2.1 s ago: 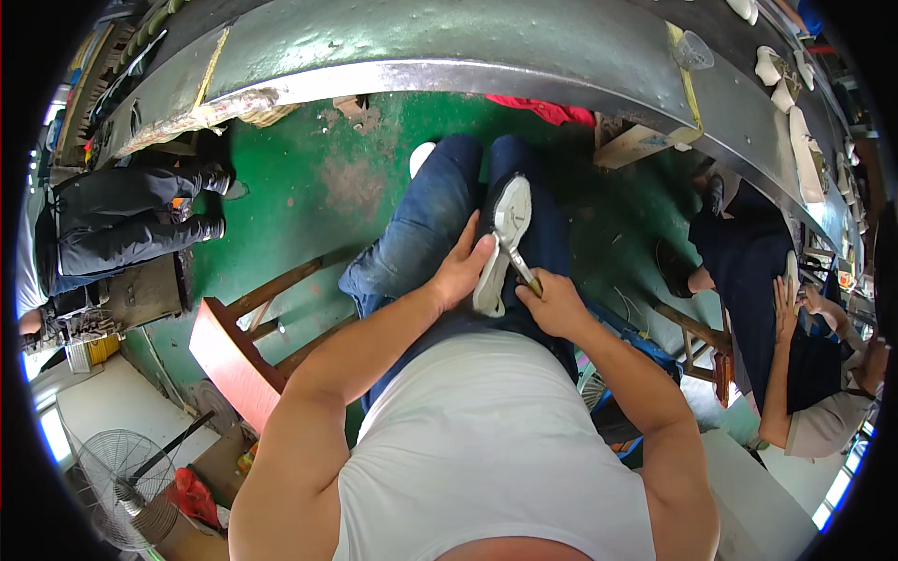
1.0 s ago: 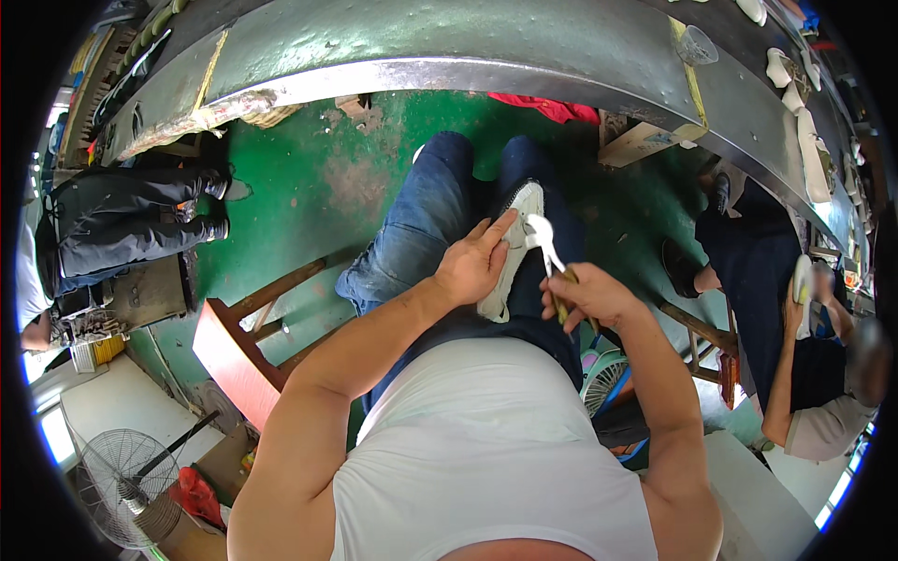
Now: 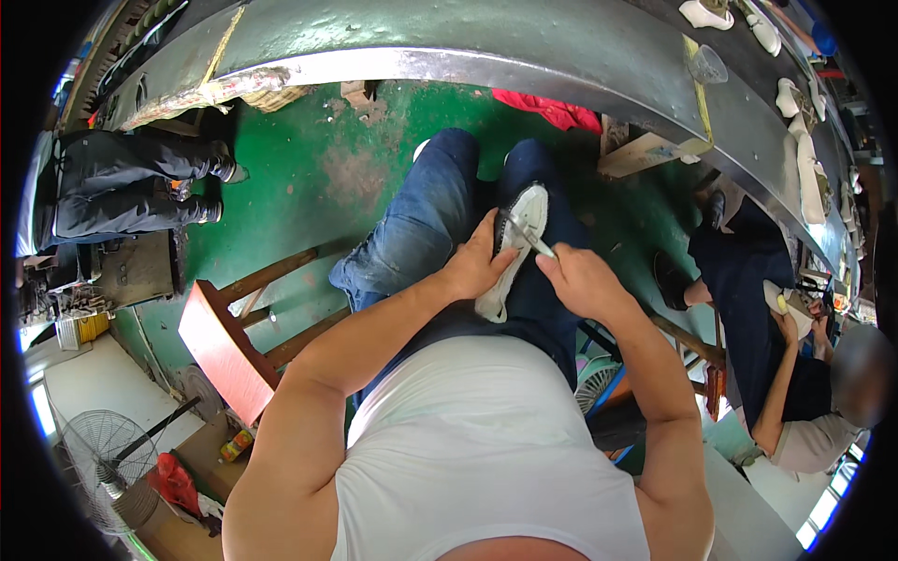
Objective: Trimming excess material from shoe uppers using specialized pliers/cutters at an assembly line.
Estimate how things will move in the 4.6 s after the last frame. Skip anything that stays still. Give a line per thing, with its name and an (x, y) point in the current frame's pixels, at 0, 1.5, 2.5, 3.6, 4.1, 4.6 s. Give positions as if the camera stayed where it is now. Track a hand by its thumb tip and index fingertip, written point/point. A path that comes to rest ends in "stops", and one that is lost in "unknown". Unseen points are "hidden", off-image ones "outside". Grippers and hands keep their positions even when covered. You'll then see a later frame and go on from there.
metal lasting pliers: (533, 240) (530, 286) (566, 280) (751, 115) (751, 77) (733, 98)
black shoe with white underside: (514, 250) (522, 243) (548, 78) outside outside outside
left hand: (513, 248)/(491, 206) (508, 302)/(489, 232) (507, 47)/(578, 75) outside outside outside
right hand: (541, 256)/(556, 257) (542, 300)/(554, 300) (554, 297)/(564, 304) (735, 135)/(729, 123) (746, 88)/(758, 87) (736, 113)/(748, 95)

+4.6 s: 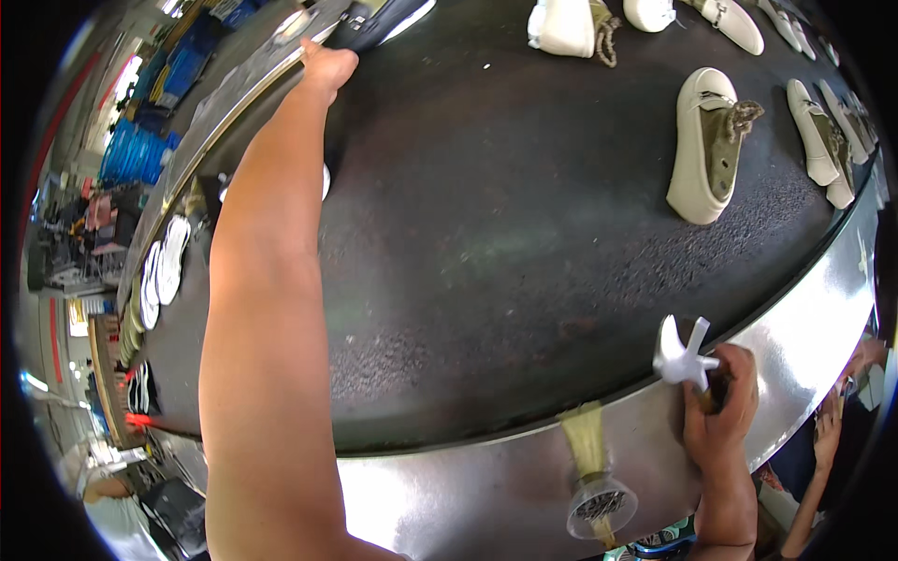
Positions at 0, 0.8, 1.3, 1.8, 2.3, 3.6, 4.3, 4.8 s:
metal lasting pliers: (692, 365) (674, 305) (578, 540) outside outside outside (523, 554) outside
black shoe with white underside: (376, 21) (241, 264) outside outside outside outside stops
left hand: (349, 54)/(300, 41) (232, 303)/(301, 276) outside/(453, 555) outside/(438, 546) outside/(432, 549) (470, 545)/(470, 524) outside/(474, 554) outside/(477, 548)
right hand: (698, 385)/(720, 349) (682, 346)/(708, 314) (567, 552)/(575, 539) outside outside outside outside/(520, 553) outside

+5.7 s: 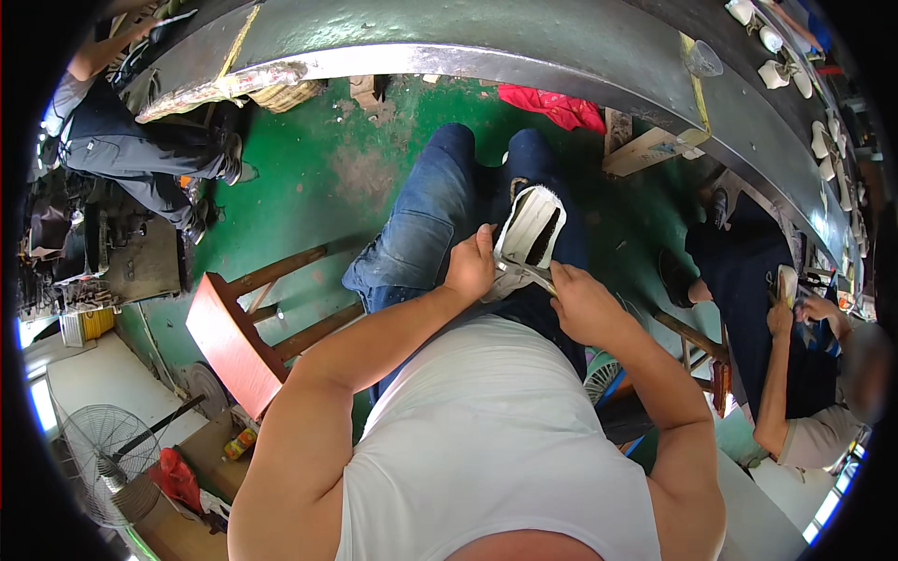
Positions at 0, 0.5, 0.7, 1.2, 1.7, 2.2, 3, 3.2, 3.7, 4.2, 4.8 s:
metal lasting pliers: (533, 276) (552, 256) (569, 244) (558, 245) (548, 243) (548, 250) (553, 228) (537, 243) (557, 234) (607, 252) (554, 256)
black shoe with white underside: (526, 238) (533, 242) (523, 242) (524, 240) (528, 242) (530, 240) (528, 244) (523, 248) (525, 247) (522, 211) (516, 252)
left hand: (485, 226)/(493, 231) (511, 249)/(517, 214) (507, 249)/(519, 213) (510, 252)/(494, 213) (510, 250)/(499, 211) (513, 255)/(511, 211) (507, 264)/(498, 225) (500, 263)/(490, 237) (505, 285)/(495, 235) (528, 204)/(515, 150) (500, 223)/(508, 219)
right hand: (555, 302)/(557, 272) (569, 282)/(576, 275) (576, 274)/(583, 279) (569, 278)/(574, 265) (570, 262)/(576, 239) (565, 270)/(569, 258) (553, 252)/(565, 255) (544, 271)/(558, 275) (556, 251)/(563, 261) (597, 273)/(591, 276) (566, 282)/(570, 276)

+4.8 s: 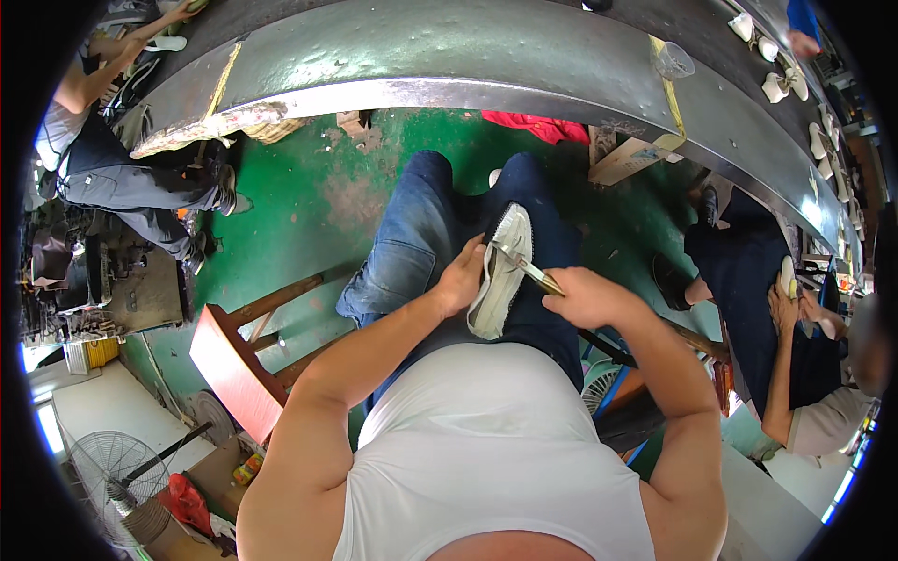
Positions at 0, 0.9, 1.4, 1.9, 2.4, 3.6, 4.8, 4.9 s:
metal lasting pliers: (533, 272) (537, 257) (529, 253) (529, 254) (527, 254) (568, 259) (523, 294) (523, 296)
left hand: (480, 244)/(490, 239) (475, 244)/(491, 243) (479, 246)/(489, 242) (480, 248)/(499, 243) (480, 249)/(497, 248) (516, 239)/(506, 239) (521, 250)/(494, 242) (518, 251)/(495, 244)
right hand: (546, 297)/(551, 291) (541, 283)/(545, 287) (557, 274)/(565, 269) (557, 280)/(565, 281) (544, 276)/(565, 280) (560, 270)/(561, 290) (539, 314)/(546, 302) (531, 312)/(538, 301)

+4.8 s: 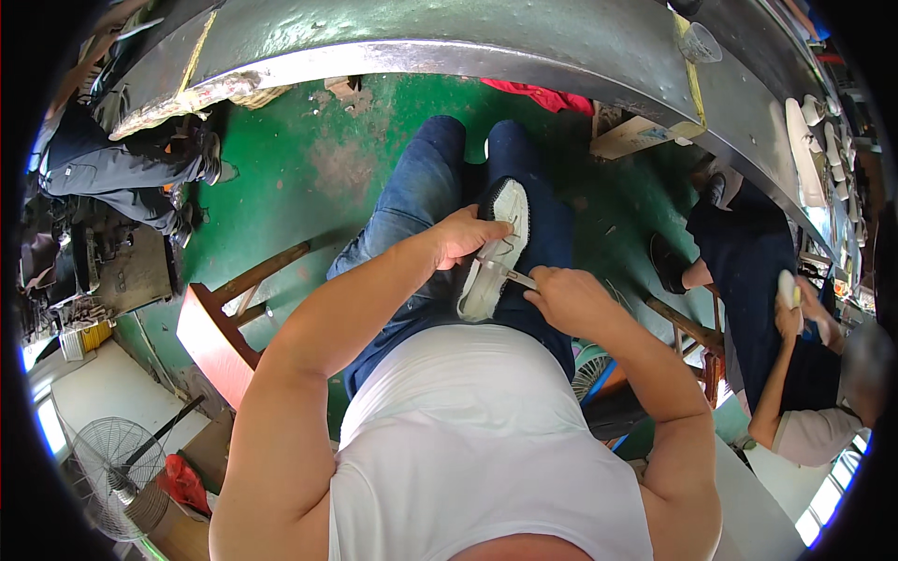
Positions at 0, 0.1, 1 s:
metal lasting pliers: (516, 276) (516, 279) (549, 258)
left hand: (517, 231)/(488, 216) (513, 231)/(489, 219) (492, 294)/(462, 224)
right hand: (532, 299)/(540, 286) (524, 297)/(532, 285) (549, 303)/(558, 309)

